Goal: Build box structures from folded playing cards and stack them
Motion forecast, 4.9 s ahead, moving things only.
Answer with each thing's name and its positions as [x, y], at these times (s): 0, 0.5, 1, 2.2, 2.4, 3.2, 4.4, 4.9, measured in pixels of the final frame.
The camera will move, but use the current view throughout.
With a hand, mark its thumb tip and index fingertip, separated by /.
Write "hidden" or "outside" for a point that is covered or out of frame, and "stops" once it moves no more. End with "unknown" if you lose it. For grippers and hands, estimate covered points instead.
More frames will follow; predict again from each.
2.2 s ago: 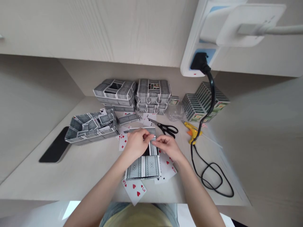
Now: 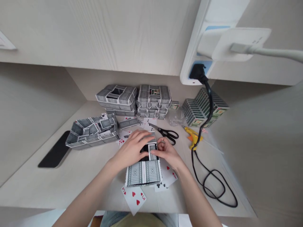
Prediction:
folded playing card strip: [153, 151] [153, 152] [152, 152] [148, 151] [148, 151] [148, 151] [147, 150] [148, 148]
left hand: [149, 153]/[156, 139] [149, 152]/[155, 138] [148, 152]/[155, 138] [143, 150]/[151, 138] [142, 150]/[151, 138] [143, 149]/[145, 149] [142, 149]/[141, 151] [144, 151]/[152, 134]
right hand: [152, 152]/[158, 144] [151, 151]/[157, 139] [151, 151]/[156, 137] [146, 150]/[152, 133] [145, 150]/[151, 131] [146, 149]/[156, 137] [148, 149]/[149, 151] [150, 144]/[151, 148]

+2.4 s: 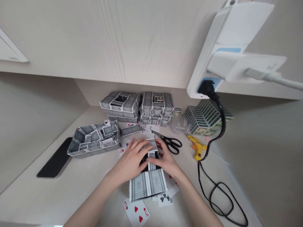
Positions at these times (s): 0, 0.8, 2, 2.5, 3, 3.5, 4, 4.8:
playing-card box with top opening: [147, 173] [146, 173] [146, 172] [146, 168] [147, 170] [151, 166] [157, 171] [157, 166]
left hand: [147, 160]/[155, 148] [148, 160]/[150, 160] [147, 160]/[145, 162] [148, 161]/[157, 143] [152, 158]/[156, 150] [153, 155]/[152, 148] [157, 154]/[158, 150] [158, 157]/[161, 148]
right hand: [149, 161]/[155, 140] [150, 159]/[159, 146] [153, 159]/[153, 161] [154, 154]/[155, 158] [163, 167]/[167, 150] [158, 167]/[170, 146] [169, 160]/[170, 144] [168, 157]/[170, 144]

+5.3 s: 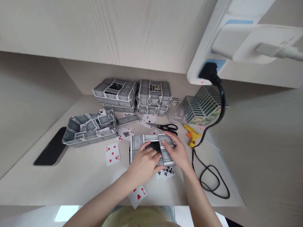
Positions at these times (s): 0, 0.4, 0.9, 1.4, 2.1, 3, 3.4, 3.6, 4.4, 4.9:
left hand: [165, 168]/[161, 160] [162, 174]/[162, 155] [146, 158]/[128, 140] [143, 153]/[132, 140] [146, 165]/[144, 145] [146, 144]/[151, 136] [158, 140]/[157, 138] [158, 140]/[156, 138] [131, 142]/[128, 131] [134, 161]/[130, 141]
right hand: [165, 141]/[164, 132] [166, 141]/[166, 132] [167, 145]/[173, 134] [172, 145]/[172, 135] [164, 156]/[167, 139] [158, 165]/[157, 156] [158, 164]/[156, 155] [158, 164]/[156, 156] [165, 173]/[177, 140] [166, 161]/[170, 146]

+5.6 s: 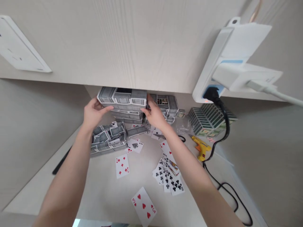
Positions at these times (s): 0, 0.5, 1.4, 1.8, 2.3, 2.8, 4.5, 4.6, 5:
left hand: [112, 107]/[106, 97] [118, 112]/[107, 100] [120, 115]/[111, 107] [124, 111]/[113, 104] unknown
right hand: [143, 109]/[145, 92] [142, 119]/[140, 109] [135, 125]/[139, 110] [138, 125]/[140, 111] [139, 128]/[136, 120] [141, 122]/[138, 113] [158, 142]/[156, 142] [161, 149]/[159, 149] [164, 165]/[159, 161]

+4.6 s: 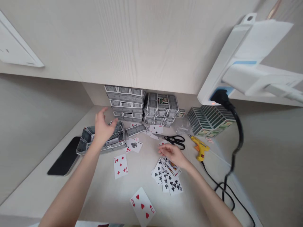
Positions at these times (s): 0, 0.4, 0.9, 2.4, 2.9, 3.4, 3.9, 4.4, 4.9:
open card tray of folded cards: [108, 139] [108, 139] [108, 139] [100, 141] [143, 161] [149, 162] [152, 156] stops
three of hearts card: [143, 206] [143, 206] [150, 194] [150, 168] [152, 170] [156, 172] [160, 175] stops
left hand: [117, 119]/[109, 108] [141, 171]/[144, 163] [149, 194]/[156, 176] [112, 153]/[120, 148] [158, 181]/[162, 179] [135, 146]/[136, 132] [137, 141]/[142, 133] outside [206, 207]/[217, 215]
right hand: [161, 150]/[159, 149] [163, 166]/[159, 162] [148, 216]/[149, 171] [156, 180]/[151, 170] [178, 180]/[184, 160] [163, 153]/[170, 137] [156, 132]/[155, 136] [154, 132]/[158, 138] [154, 131]/[156, 137]

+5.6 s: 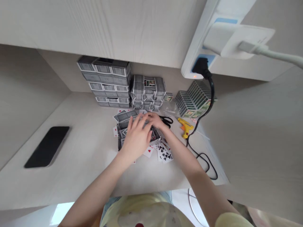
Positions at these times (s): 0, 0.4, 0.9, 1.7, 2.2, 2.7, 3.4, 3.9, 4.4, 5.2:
open card tray of folded cards: [138, 132] [140, 135] [141, 137] [139, 138] [138, 139] [138, 140] [137, 140] [119, 129] [95, 113] [95, 113]
left hand: [149, 131]/[154, 122] [130, 127]/[136, 121] [139, 149]/[140, 130] [137, 139]/[146, 134] [122, 133]/[115, 123] [117, 137]/[118, 128] [116, 130]/[117, 129] unknown
right hand: [143, 114]/[143, 120] [152, 118]/[149, 118] [153, 122]/[150, 121] [153, 122]/[150, 121] [153, 122]/[150, 121] [154, 121]/[149, 121] [155, 119]/[149, 121] [153, 120]/[151, 122] stops

